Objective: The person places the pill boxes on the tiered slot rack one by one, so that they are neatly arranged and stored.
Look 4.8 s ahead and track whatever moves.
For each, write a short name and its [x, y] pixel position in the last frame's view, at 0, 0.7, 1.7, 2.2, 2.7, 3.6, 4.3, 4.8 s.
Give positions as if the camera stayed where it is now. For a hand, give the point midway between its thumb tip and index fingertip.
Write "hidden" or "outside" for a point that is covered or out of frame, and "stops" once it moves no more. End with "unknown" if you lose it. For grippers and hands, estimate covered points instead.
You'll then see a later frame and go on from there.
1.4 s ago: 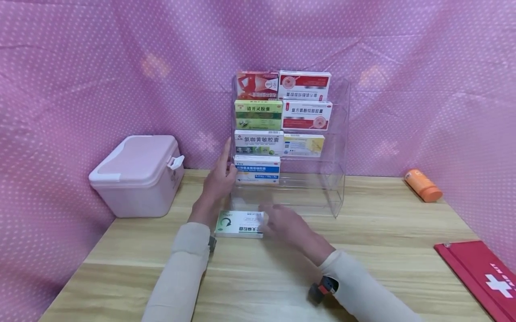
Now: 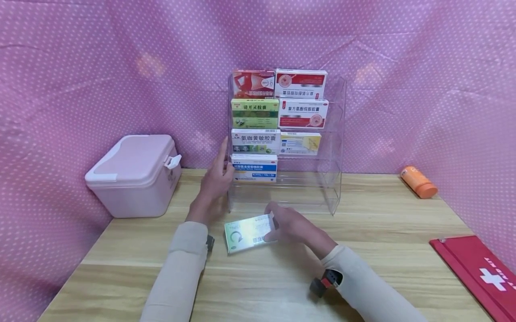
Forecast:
white and green pill box: [250, 233] [250, 230] [253, 223] [259, 214] [276, 189] [310, 162] [301, 167] [300, 167]
right hand: [262, 227] [262, 223] [265, 214] [271, 206] [291, 184] [326, 160] [315, 163] [315, 165]

